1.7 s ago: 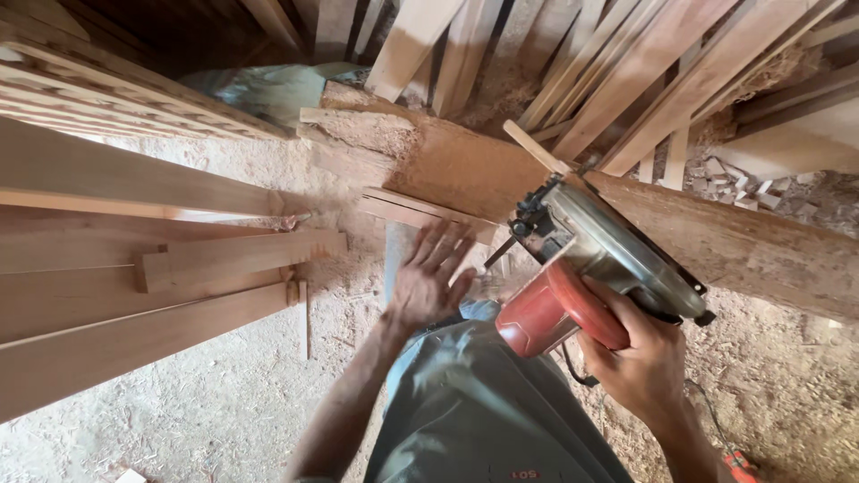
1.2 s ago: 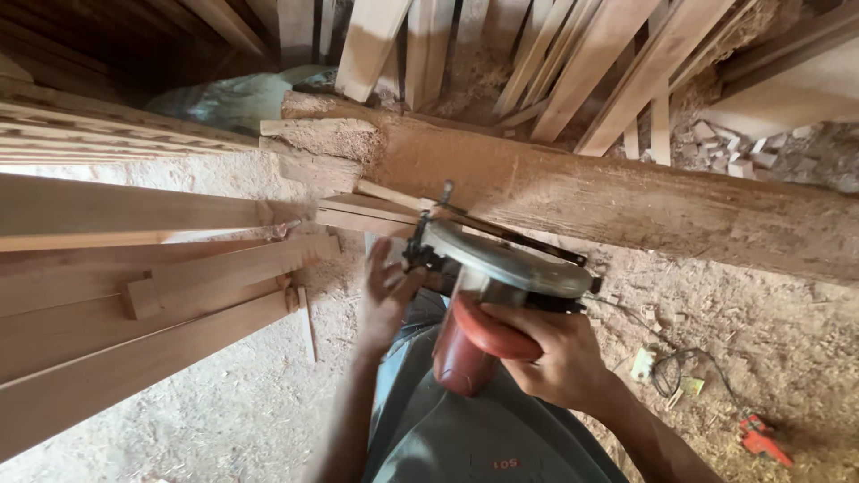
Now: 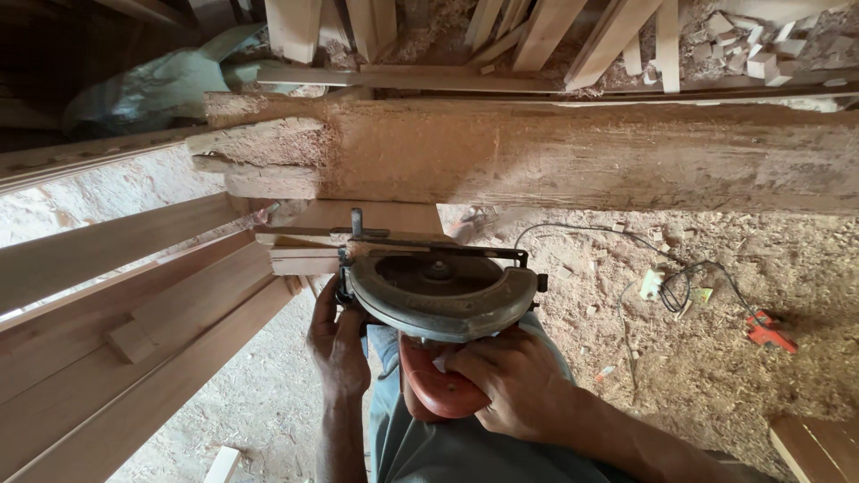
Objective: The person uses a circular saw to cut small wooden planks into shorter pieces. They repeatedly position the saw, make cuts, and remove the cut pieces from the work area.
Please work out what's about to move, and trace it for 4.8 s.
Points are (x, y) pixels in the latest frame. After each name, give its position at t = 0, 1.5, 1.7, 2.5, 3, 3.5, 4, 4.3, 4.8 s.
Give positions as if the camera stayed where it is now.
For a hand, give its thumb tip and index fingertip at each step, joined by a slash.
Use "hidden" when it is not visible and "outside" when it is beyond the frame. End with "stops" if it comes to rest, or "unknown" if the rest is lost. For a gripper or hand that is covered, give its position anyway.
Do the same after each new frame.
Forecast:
circular saw with red handle: (436, 302) (396, 301) (383, 301) (351, 309) (246, 314) (470, 369) (655, 346) (656, 348) (648, 355)
short wooden plank with slotted end: (349, 231) (349, 231) (349, 231) (349, 231) (349, 231) (349, 231) (405, 239) (375, 297) (441, 265)
left hand: (353, 308)/(341, 274) (317, 308)/(298, 276) (304, 311)/(284, 279) (271, 317)/(258, 281) (169, 321)/(170, 297) (281, 293)/(286, 264) (376, 192)/(339, 211) (391, 272)/(347, 263) (414, 294)/(424, 260)
right hand: (468, 392)/(449, 367) (430, 364)/(415, 350) (419, 366)/(401, 350) (382, 382)/(354, 368) (276, 399)/(229, 365) (472, 422)/(456, 409) (627, 375)/(636, 356) (633, 375)/(647, 353) (623, 383)/(638, 360)

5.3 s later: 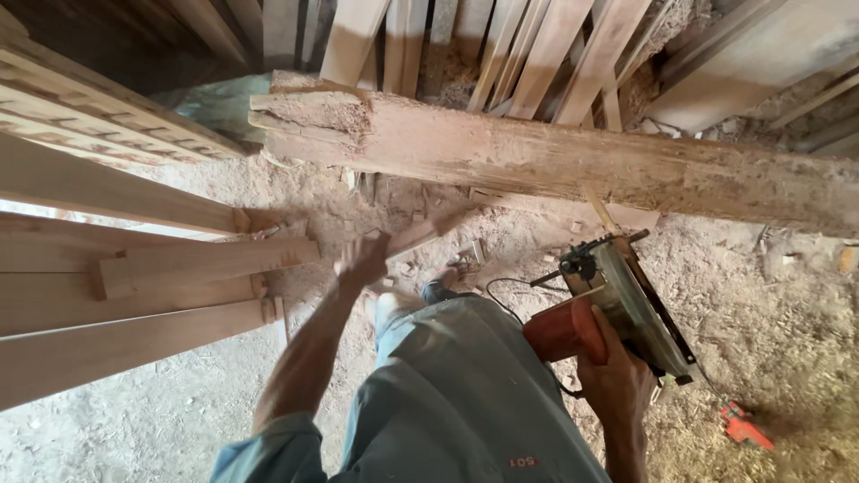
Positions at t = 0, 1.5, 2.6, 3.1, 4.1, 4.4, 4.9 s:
circular saw with red handle: (611, 306) (528, 246) (434, 226) (418, 220) (393, 220) (388, 222) (374, 220)
short wooden plank with slotted end: (409, 239) (367, 170) stops
left hand: (389, 248)/(394, 228) (360, 210)/(335, 193) (376, 229)/(368, 205) (359, 228)/(353, 205) (329, 227)/(326, 211) (322, 225)/(320, 210) (310, 223)/(309, 205)
right hand: (584, 340)/(596, 307) (548, 298)/(544, 263) (441, 268)/(437, 249) (410, 262)/(409, 249) (392, 268)/(380, 243) (389, 274)/(376, 244) (379, 271)/(364, 242)

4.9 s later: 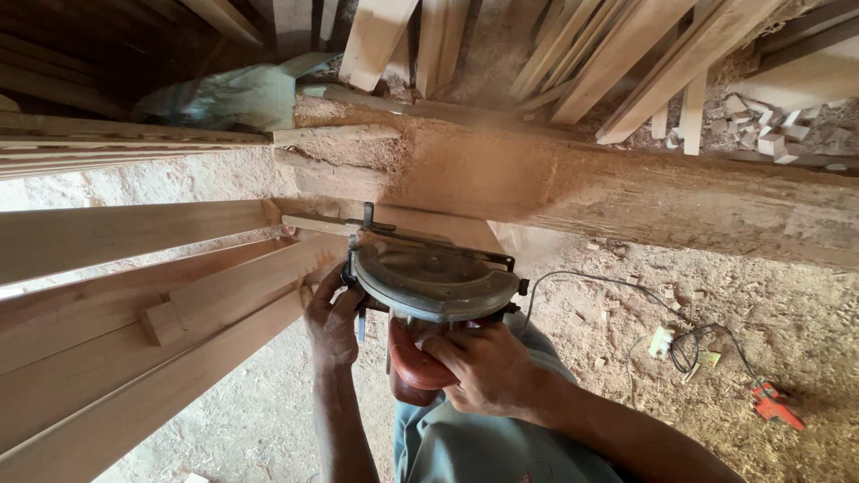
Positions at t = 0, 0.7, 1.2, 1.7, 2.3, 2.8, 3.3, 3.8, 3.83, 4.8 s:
circular saw with red handle: (429, 295) (362, 321) (601, 325) (564, 325) (527, 315) (510, 309) (500, 302) (481, 301) (481, 301) (429, 296)
left hand: (357, 289)/(352, 263) (279, 311)/(259, 278) (395, 315)/(384, 286) (469, 310)/(442, 273) (450, 305)/(439, 274) (433, 302)/(418, 271) (422, 302)/(410, 270) (408, 301)/(393, 268) (406, 301)/(392, 268) (359, 293)/(345, 265)
right hand: (443, 373)/(427, 345) (391, 394)/(363, 373) (584, 379)/(582, 361) (572, 398)/(572, 377) (553, 386)/(538, 362) (539, 384)/(528, 361) (531, 376)/(518, 354) (511, 365)/(499, 348) (509, 365)/(497, 347) (460, 364)/(442, 342)

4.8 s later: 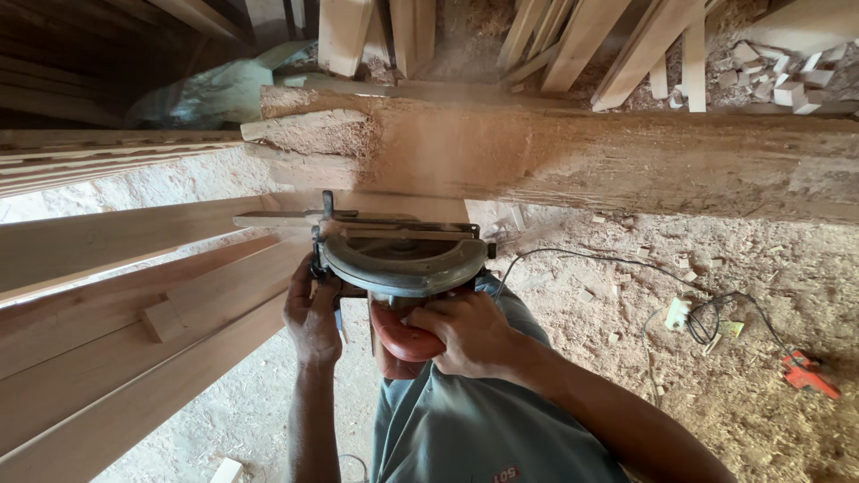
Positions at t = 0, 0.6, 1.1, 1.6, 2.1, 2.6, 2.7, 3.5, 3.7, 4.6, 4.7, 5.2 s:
circular saw with red handle: (400, 279) (384, 283) (351, 290) (580, 246) (603, 252) (540, 126) (541, 115) (582, 105) stops
short wooden plank with slotted end: (400, 211) (400, 211) (400, 211) (400, 211) (400, 211) (400, 211) (400, 211) (400, 211) (397, 188) (351, 174) (351, 176) (426, 237)
left hand: (333, 280)/(319, 254) (318, 279)/(306, 253) (280, 299)/(256, 268) (406, 322)/(389, 282) (446, 289)/(432, 250) (412, 318)/(394, 291) (407, 314)/(384, 287) (411, 231)/(398, 197) (380, 206)/(382, 164) (407, 275)/(398, 255) (403, 263)/(398, 246) (454, 206)/(474, 203)
right hand: (432, 344)/(411, 324) (411, 347)/(390, 328) (389, 353)/(348, 326) (576, 306)/(575, 272) (556, 241)/(558, 210) (540, 155)/(540, 119) (557, 145)/(553, 112) (616, 200)/(641, 181) (560, 260)/(567, 242) (372, 185)/(356, 144) (375, 188)/(360, 146) (466, 317)/(461, 276)

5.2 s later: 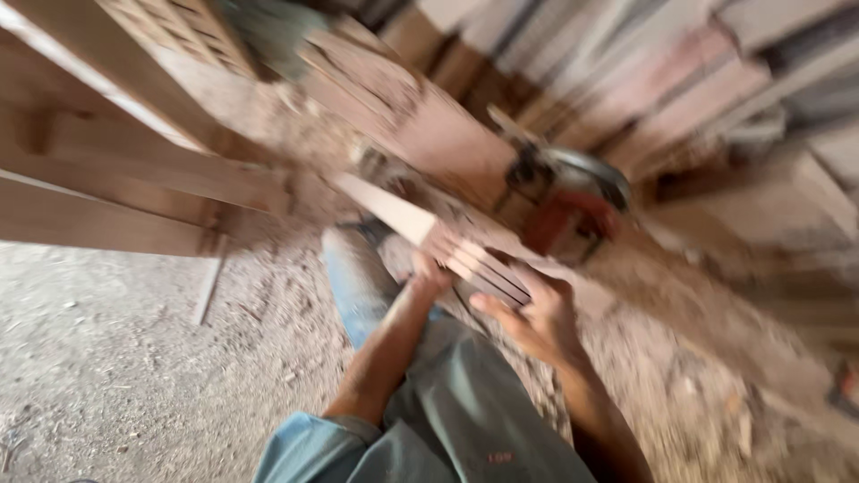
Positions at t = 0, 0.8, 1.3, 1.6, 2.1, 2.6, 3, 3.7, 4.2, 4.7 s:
circular saw with red handle: (566, 199) (566, 199) (566, 199) (566, 199) (566, 199) (566, 199) (566, 199) (577, 208) (570, 214) (598, 258)
short wooden plank with slotted end: (429, 239) (394, 242) (353, 284) (417, 260) (480, 296) (446, 306) (426, 243) (424, 193) (447, 191) (447, 191)
left hand: (436, 239)/(452, 244) (390, 212)/(407, 211) (366, 225)/(388, 209) (370, 221)/(385, 203) (442, 239)/(418, 222) (419, 302)/(416, 292) (435, 246)/(413, 241) (445, 167)/(383, 177) (385, 154)/(344, 152) (486, 275)/(476, 280)
right hand: (484, 298)/(496, 260) (554, 364)/(565, 334) (554, 352)/(562, 304) (502, 370)/(513, 349) (510, 333)/(523, 307) (474, 345)/(492, 311) (468, 262)/(468, 245) (598, 243)/(624, 226) (581, 239)/(586, 218) (601, 279)/(617, 255)

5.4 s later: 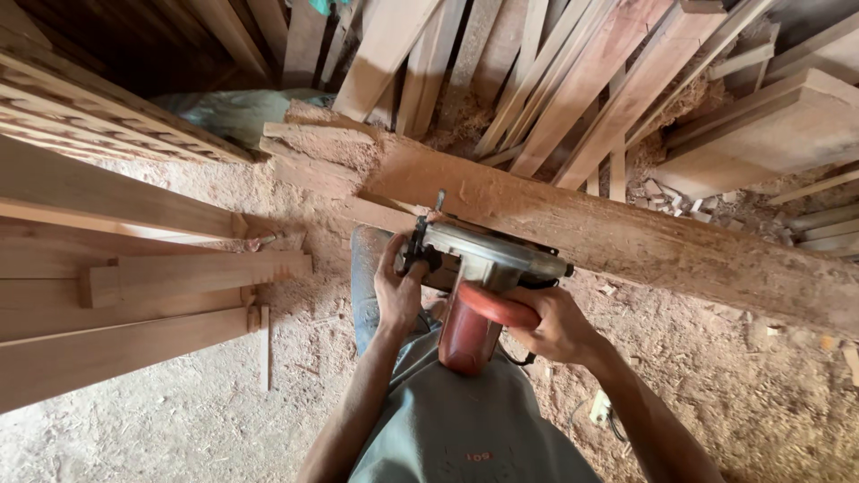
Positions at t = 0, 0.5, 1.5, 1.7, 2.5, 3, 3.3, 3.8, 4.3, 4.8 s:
circular saw with red handle: (486, 275) (480, 268) (425, 257) (415, 253) (393, 243) (372, 245) (327, 245) (465, 237) (486, 275) (472, 262)
left hand: (421, 266)/(404, 235) (413, 266)/(406, 239) (360, 266)/(353, 240) (348, 263)/(345, 238) (326, 253)/(324, 229) (302, 250)/(301, 226) (250, 240)/(245, 216) (315, 287)/(308, 261) (407, 277)/(382, 253) (391, 276)/(380, 248)
right hand: (511, 325)/(500, 299) (497, 317)/(489, 301) (440, 317)/(430, 297) (426, 312)/(418, 295) (400, 326)/(385, 295) (375, 324)/(360, 289) (327, 317)/(314, 284) (445, 319)/(435, 289) (488, 332)/(480, 304) (483, 332)/(467, 307)

